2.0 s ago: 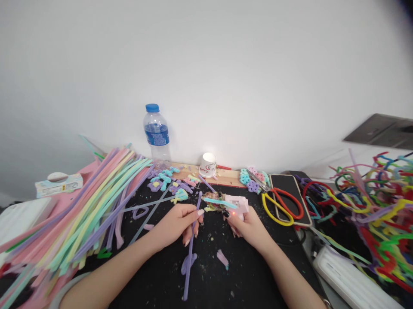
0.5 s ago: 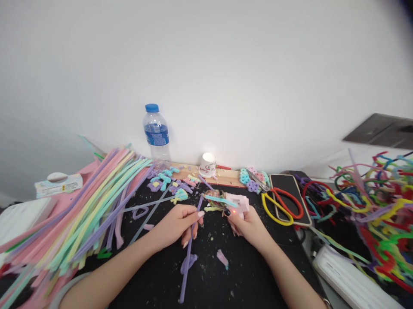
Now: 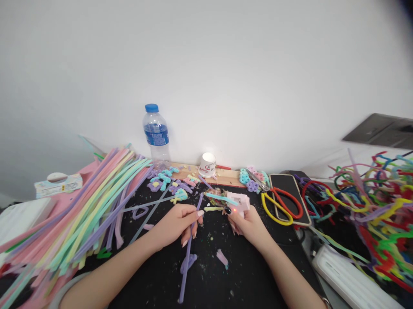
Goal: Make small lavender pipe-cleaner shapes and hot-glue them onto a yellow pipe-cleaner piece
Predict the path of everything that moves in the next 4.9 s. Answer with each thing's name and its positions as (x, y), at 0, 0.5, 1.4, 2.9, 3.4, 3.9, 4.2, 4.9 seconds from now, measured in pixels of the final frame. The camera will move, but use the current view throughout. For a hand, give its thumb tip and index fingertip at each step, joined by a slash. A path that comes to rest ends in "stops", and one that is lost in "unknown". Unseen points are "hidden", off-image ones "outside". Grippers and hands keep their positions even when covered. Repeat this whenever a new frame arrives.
long lavender pipe cleaner: (189, 246) (188, 246) (187, 248) (187, 247) (188, 249) (189, 251) (188, 254) (185, 256)
pink hot glue gun: (235, 203) (235, 202) (234, 203) (241, 200) (236, 191) (234, 189) (238, 194) (238, 194)
left hand: (205, 211)/(200, 225) (204, 212)/(200, 226) (203, 212)/(200, 226) (203, 211)/(200, 225) (204, 213)/(208, 226) (206, 218)/(206, 232) (208, 226)/(207, 243) (210, 230)/(206, 247)
right hand: (227, 210)/(236, 226) (227, 209)/(236, 224) (227, 211)/(231, 222) (233, 207)/(232, 216) (242, 201)/(241, 185) (234, 206)/(226, 197) (219, 216)/(212, 214) (217, 219)/(215, 220)

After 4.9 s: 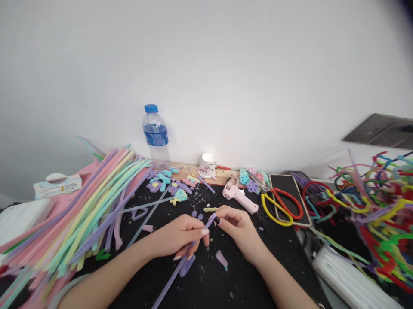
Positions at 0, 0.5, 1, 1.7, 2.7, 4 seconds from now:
long lavender pipe cleaner: (184, 257) (182, 257) (179, 258) (176, 258) (172, 262) (183, 254)
left hand: (209, 231)/(206, 248) (209, 227)/(208, 238) (209, 228)/(208, 240) (209, 227)/(209, 239) (210, 233)/(209, 247) (206, 216)/(204, 226)
right hand: (216, 220)/(214, 221) (218, 221)/(221, 225) (219, 223)/(221, 229) (224, 214)/(213, 220) (213, 221)/(219, 239) (217, 213)/(218, 227)

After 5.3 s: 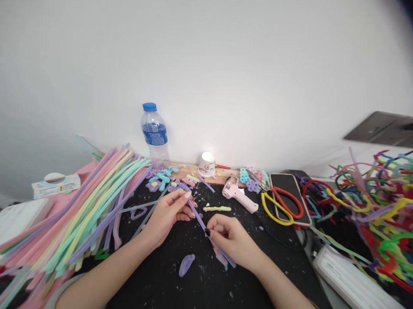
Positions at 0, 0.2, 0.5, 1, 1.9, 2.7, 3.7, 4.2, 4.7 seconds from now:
long lavender pipe cleaner: (204, 227) (202, 229) (187, 242) (191, 251) stops
pink hot glue gun: (237, 193) (237, 193) (237, 193) (236, 190) (235, 204) stops
left hand: (192, 194)/(192, 201) (186, 190)/(187, 197) (189, 192)/(190, 199) (202, 212)/(202, 205) (200, 211)/(196, 208) (200, 210)/(197, 208) (199, 209)/(196, 206) (200, 211)/(196, 208) (201, 212)/(197, 208)
right hand: (211, 232)/(211, 236) (222, 216)/(215, 220) (242, 201)/(240, 189) (243, 199)/(241, 187) (228, 210)/(229, 219) (226, 211)/(233, 224) (226, 213)/(234, 228) (226, 210)/(232, 223) (226, 209)/(233, 224)

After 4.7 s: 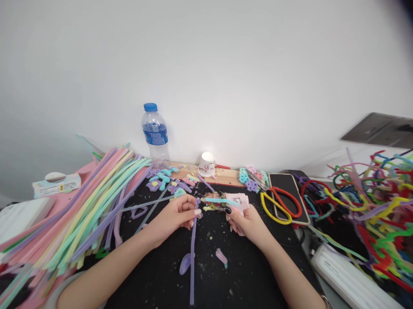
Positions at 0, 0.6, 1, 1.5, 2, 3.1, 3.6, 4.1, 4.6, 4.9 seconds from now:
long lavender pipe cleaner: (193, 247) (193, 247) (193, 247) (194, 247) (193, 247) (194, 247) (193, 247) (189, 251) (190, 255) (190, 258)
pink hot glue gun: (234, 203) (232, 204) (231, 205) (230, 206) (231, 205) (231, 206) (248, 191) (236, 192) stops
left hand: (201, 211)/(197, 207) (201, 210)/(197, 207) (201, 209)/(197, 206) (201, 211)/(196, 205) (201, 210)/(195, 204) (201, 211)/(196, 204) (201, 210)/(195, 204) (203, 215)/(199, 210) (207, 224)/(205, 220) (209, 227)/(206, 224)
right hand: (226, 209)/(233, 223) (226, 210)/(233, 224) (226, 212)/(233, 226) (224, 214)/(233, 227) (225, 213)/(234, 228) (226, 213)/(233, 226) (242, 199)/(239, 203) (242, 200)/(243, 185) (217, 218)/(208, 213) (212, 222)/(206, 220)

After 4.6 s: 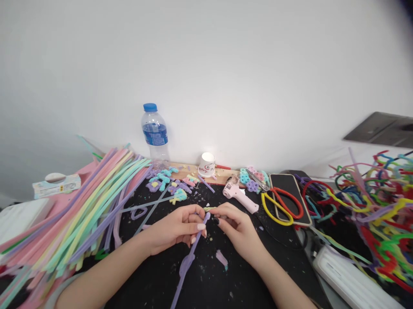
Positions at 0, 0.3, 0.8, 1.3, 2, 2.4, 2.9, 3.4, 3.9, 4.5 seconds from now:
long lavender pipe cleaner: (190, 257) (190, 260) (188, 257) (184, 257) (182, 256) (180, 260) (179, 260) (179, 260) (177, 261) (176, 259)
left hand: (207, 226)/(205, 221) (209, 229)/(205, 226) (210, 225)/(208, 229) (208, 224)/(204, 231) (207, 223)/(204, 228) (208, 228)/(204, 234) (208, 228)/(205, 234) (209, 227)/(206, 234) (209, 227)/(204, 233) (207, 222)/(203, 228)
right hand: (218, 219)/(208, 214) (212, 223)/(206, 222) (214, 220)/(211, 221) (216, 221)/(209, 220) (217, 222)/(209, 217) (216, 221)/(210, 222) (214, 221)/(211, 223) (214, 221)/(214, 227) (216, 224)/(214, 229) (218, 218)/(209, 218)

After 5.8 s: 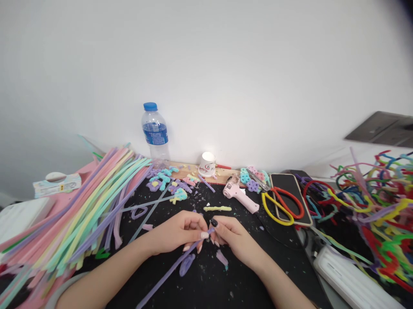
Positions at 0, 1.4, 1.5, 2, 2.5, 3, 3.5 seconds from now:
long lavender pipe cleaner: (175, 265) (175, 268) (174, 268) (189, 259) (206, 231) (213, 210) (217, 210)
left hand: (210, 235)/(206, 239) (210, 240)/(204, 243) (210, 240)/(205, 243) (208, 226)/(202, 231) (201, 204)/(195, 211) (188, 190)/(192, 190) (190, 193)/(191, 194)
right hand: (213, 221)/(216, 243) (210, 223)/(217, 243) (210, 225)/(217, 243) (218, 213)/(214, 229) (207, 233)/(204, 228) (218, 215)/(215, 215) (221, 214)/(216, 212)

